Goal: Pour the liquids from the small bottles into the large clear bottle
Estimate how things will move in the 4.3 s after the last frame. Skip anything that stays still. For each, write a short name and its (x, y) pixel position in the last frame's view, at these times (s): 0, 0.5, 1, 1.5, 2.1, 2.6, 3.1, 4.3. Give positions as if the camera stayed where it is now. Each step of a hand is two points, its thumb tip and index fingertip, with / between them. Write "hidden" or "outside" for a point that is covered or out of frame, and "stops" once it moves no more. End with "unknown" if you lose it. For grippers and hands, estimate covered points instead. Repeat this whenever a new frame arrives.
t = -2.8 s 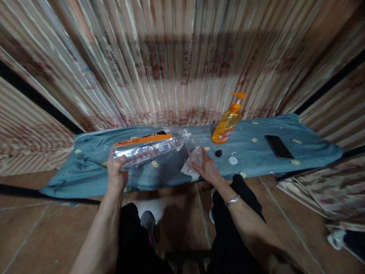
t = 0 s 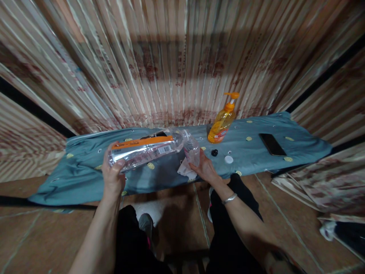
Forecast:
left hand: (123, 158)/(119, 145) (123, 159)/(120, 147) (125, 161)/(117, 143) (132, 163)/(120, 141) (134, 161)/(119, 141) stops

